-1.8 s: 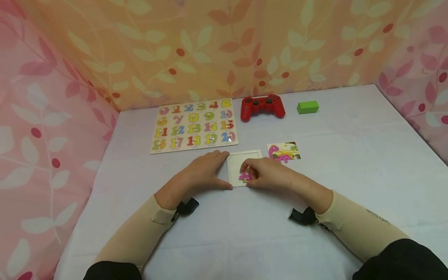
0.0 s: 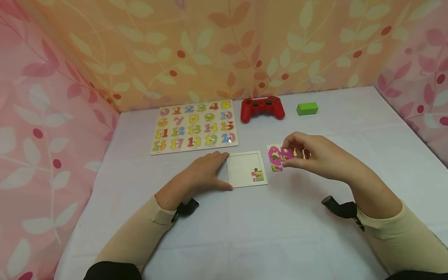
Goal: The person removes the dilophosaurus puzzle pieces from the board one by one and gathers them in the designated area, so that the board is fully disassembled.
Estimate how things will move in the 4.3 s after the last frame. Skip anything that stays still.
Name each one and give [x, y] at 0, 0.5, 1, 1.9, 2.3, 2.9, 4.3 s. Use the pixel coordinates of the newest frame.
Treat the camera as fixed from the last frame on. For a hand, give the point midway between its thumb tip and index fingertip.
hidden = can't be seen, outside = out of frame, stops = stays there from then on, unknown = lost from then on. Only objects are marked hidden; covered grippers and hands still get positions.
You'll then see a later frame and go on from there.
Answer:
pink jigsaw piece: [287, 153] [292, 159] [286, 163] stops
right hand: [283, 160] [290, 164] [284, 168] [285, 168] [285, 168] [278, 153] [258, 179]

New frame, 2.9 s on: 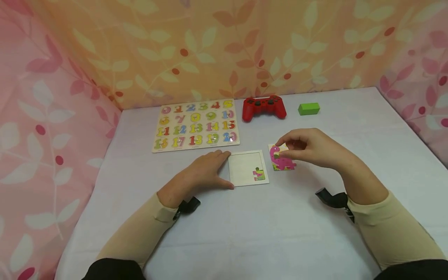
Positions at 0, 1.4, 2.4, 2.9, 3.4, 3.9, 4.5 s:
green and pink corner jigsaw piece: [259, 176] [259, 175] [258, 168] [284, 157] [303, 148] [303, 155] [300, 163]
right hand: [280, 152] [259, 178] [258, 170] [281, 157] [303, 148] [303, 156] [300, 166]

